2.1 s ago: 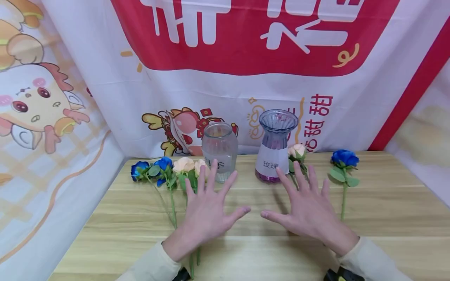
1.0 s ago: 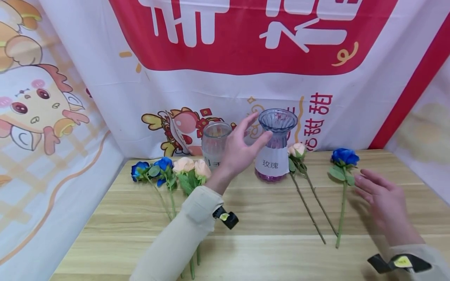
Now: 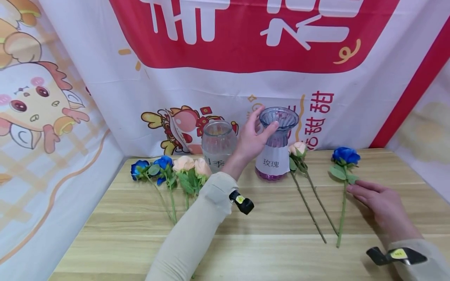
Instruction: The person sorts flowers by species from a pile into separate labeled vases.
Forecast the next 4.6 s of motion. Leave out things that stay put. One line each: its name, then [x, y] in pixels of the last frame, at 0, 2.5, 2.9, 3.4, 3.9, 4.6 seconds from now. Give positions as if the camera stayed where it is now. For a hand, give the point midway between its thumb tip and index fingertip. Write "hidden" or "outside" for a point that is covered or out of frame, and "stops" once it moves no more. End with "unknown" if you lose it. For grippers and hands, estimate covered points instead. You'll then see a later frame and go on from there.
blue rose: [346, 176] [367, 118] [369, 108] [371, 96] [373, 82] [331, 76]
right hand: [348, 182] [344, 129] unknown

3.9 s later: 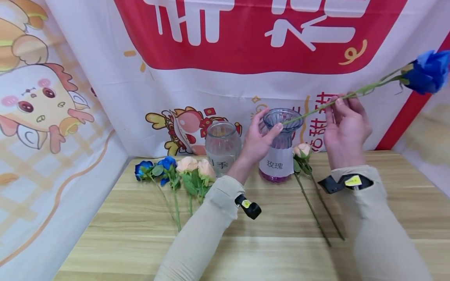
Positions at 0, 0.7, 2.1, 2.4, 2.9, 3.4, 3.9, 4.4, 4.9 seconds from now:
blue rose: [380, 84] [337, 77] [308, 106] stops
right hand: [341, 95] [310, 95] [294, 132] [291, 137] stops

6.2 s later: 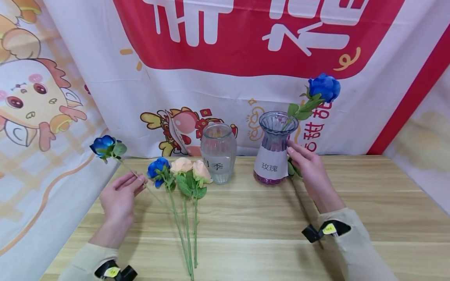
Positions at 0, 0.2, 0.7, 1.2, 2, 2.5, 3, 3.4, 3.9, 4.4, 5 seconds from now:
blue rose: [124, 165] [120, 161] [114, 156] [114, 159] [155, 142] [176, 123] [188, 111] [191, 110] [204, 103] [215, 93] [258, 90]
left hand: [137, 174] [134, 169] [135, 164] [139, 162] [174, 137] [195, 119] [209, 111] [211, 108] [226, 107] [236, 101] [262, 105]

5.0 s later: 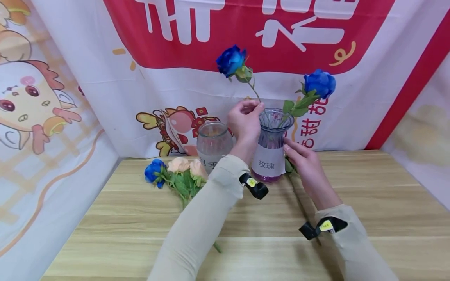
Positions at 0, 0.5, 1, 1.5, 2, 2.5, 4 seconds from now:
blue rose: [252, 87] [268, 105] [265, 107] stops
left hand: [257, 103] [264, 107] [252, 110] [226, 119] [190, 140] [162, 171] [172, 181]

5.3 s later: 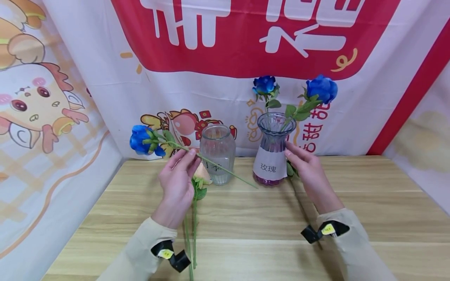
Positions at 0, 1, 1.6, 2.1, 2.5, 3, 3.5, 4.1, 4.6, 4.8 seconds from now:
blue rose: [181, 147] [188, 116] [196, 108] [204, 100] [216, 93] [241, 98] [261, 109] [258, 113] stops
left hand: [188, 148] [198, 113] [209, 107] [220, 103] [234, 102] [252, 110] [256, 113] [234, 120] [204, 121] [207, 124]

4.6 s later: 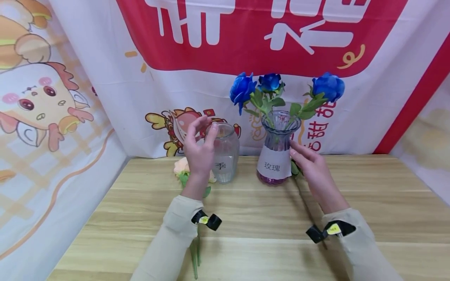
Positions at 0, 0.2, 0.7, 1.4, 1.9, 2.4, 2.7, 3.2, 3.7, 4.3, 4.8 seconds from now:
pale pink rose: hidden hidden [309, 178] [309, 178] [309, 178] [309, 178] [309, 179] [309, 180] [317, 165] [344, 152] [356, 149]
left hand: [208, 120] [211, 123] [210, 125] [210, 125] [210, 126] [213, 126] stops
right hand: [288, 143] [289, 144] [301, 149] [310, 172] [308, 179] [308, 182] [307, 182] [308, 183] [310, 169] [328, 153] [334, 146]

